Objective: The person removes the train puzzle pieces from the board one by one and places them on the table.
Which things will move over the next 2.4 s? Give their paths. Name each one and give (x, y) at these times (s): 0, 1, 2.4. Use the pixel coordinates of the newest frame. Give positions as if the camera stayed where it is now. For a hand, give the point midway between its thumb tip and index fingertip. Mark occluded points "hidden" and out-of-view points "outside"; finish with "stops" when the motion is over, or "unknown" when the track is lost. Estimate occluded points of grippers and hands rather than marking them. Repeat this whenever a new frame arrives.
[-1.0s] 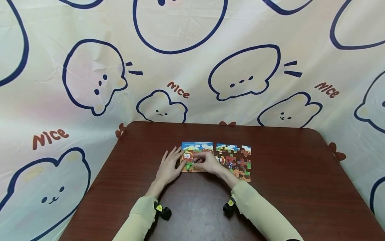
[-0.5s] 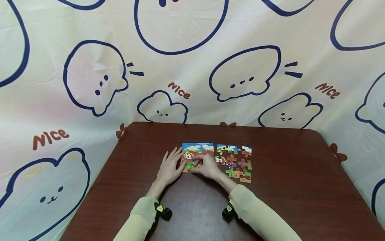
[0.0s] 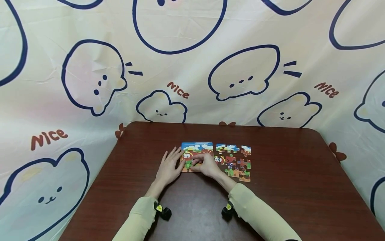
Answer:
green and orange train puzzle piece: (189, 164) (190, 162) (221, 170)
right hand: (186, 164) (187, 161) (218, 168)

